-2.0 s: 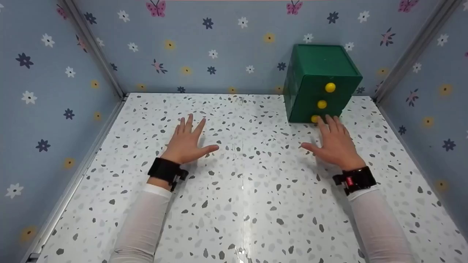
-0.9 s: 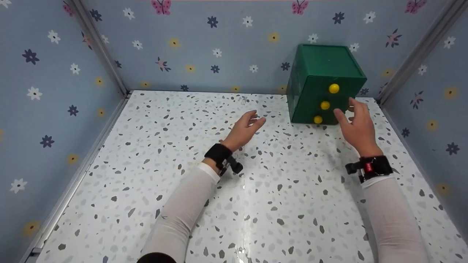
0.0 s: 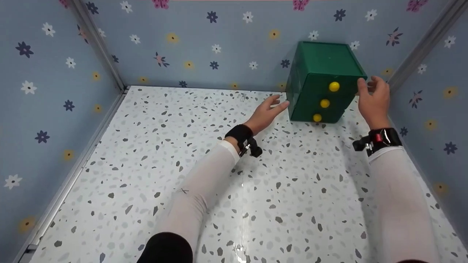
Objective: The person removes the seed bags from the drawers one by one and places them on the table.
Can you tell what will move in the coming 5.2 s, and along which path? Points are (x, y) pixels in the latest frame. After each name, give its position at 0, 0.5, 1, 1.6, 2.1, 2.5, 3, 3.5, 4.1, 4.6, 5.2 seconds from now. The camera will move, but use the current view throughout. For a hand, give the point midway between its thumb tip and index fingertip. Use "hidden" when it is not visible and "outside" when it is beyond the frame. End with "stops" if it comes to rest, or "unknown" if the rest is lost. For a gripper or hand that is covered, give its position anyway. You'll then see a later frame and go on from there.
green three-drawer cabinet: (323, 81) (323, 81) (323, 81) (324, 81) (323, 81) (322, 81) (321, 82) (319, 82) (309, 83) (296, 83) (283, 83)
green drawer with yellow knob: (333, 84) (333, 84) (333, 84) (333, 84) (333, 84) (331, 85) (327, 85) (325, 86) (313, 87) (299, 88) (284, 87)
left hand: (277, 96) (288, 91) (295, 88) (299, 89) (300, 90) (298, 89) (294, 89) (290, 89) (278, 91) (262, 93) (247, 95)
right hand: (362, 75) (360, 68) (356, 69) (355, 70) (355, 70) (352, 71) (348, 72) (345, 73) (335, 72) (321, 73) (306, 74)

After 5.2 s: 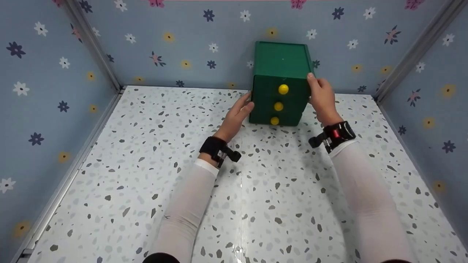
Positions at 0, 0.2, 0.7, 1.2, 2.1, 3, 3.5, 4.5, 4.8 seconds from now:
green three-drawer cabinet: (281, 83) (277, 82) (271, 82) (268, 81) (265, 81) stops
green drawer with yellow knob: (282, 87) (278, 87) (272, 85) (269, 85) (265, 84) stops
left hand: (245, 95) (242, 94) (236, 93) (232, 92) (229, 91) (228, 91) (233, 71) stops
right hand: (304, 73) (300, 73) (293, 73) (290, 73) (286, 72) (284, 72) (285, 72) (285, 74) (284, 78)

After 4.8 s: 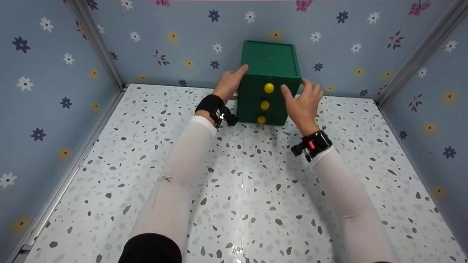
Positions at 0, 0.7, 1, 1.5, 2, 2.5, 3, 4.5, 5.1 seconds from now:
green drawer with yellow knob: (268, 86) (268, 86) (268, 86) (268, 87) (268, 87) (268, 87) (268, 88) (268, 94) (268, 97)
right hand: (287, 80) (262, 86) (260, 85) (260, 83) (260, 83) (260, 86) (259, 88) (259, 98) (259, 103)

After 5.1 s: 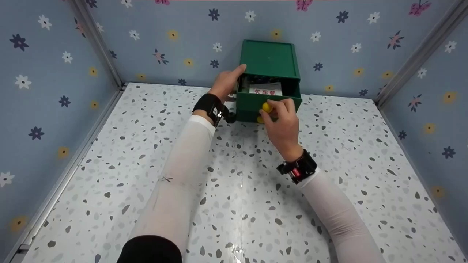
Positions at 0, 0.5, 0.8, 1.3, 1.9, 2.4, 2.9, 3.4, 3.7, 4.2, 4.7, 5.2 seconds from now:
green drawer with yellow knob: (268, 96) (268, 99) (268, 99) (268, 100) (269, 100) (269, 101) (268, 103) stops
right hand: (259, 103) (258, 107) (259, 108) (259, 111) (259, 114) (259, 116) (259, 120) (260, 123) (259, 125) stops

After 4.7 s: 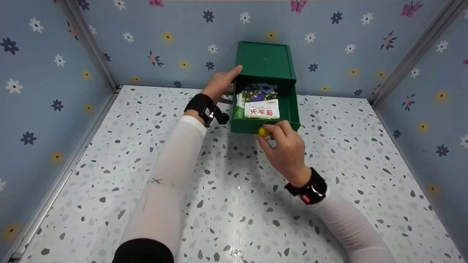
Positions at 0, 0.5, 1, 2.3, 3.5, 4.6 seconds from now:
left hand: (231, 67) (229, 68) (227, 69) (243, 68) (256, 88) (257, 86)
right hand: (256, 129) (257, 129) (261, 125) (269, 90) (268, 98) (270, 100)

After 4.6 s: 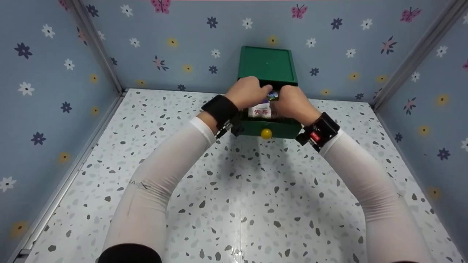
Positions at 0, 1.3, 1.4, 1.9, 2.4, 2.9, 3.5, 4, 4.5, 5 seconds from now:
seed bag with blue flowers: (265, 103) (267, 101) (267, 101) (267, 101) (264, 99) (254, 97) (240, 96) (228, 95) (218, 96) (212, 97)
left hand: (259, 89) (242, 97) (247, 98) (248, 91) (244, 87) (233, 87) (219, 87) (207, 87) (197, 89) (191, 91)
right hand: (271, 103) (274, 103) (273, 103) (274, 104) (272, 97) (263, 95) (247, 94) (235, 93) (225, 97) (219, 101)

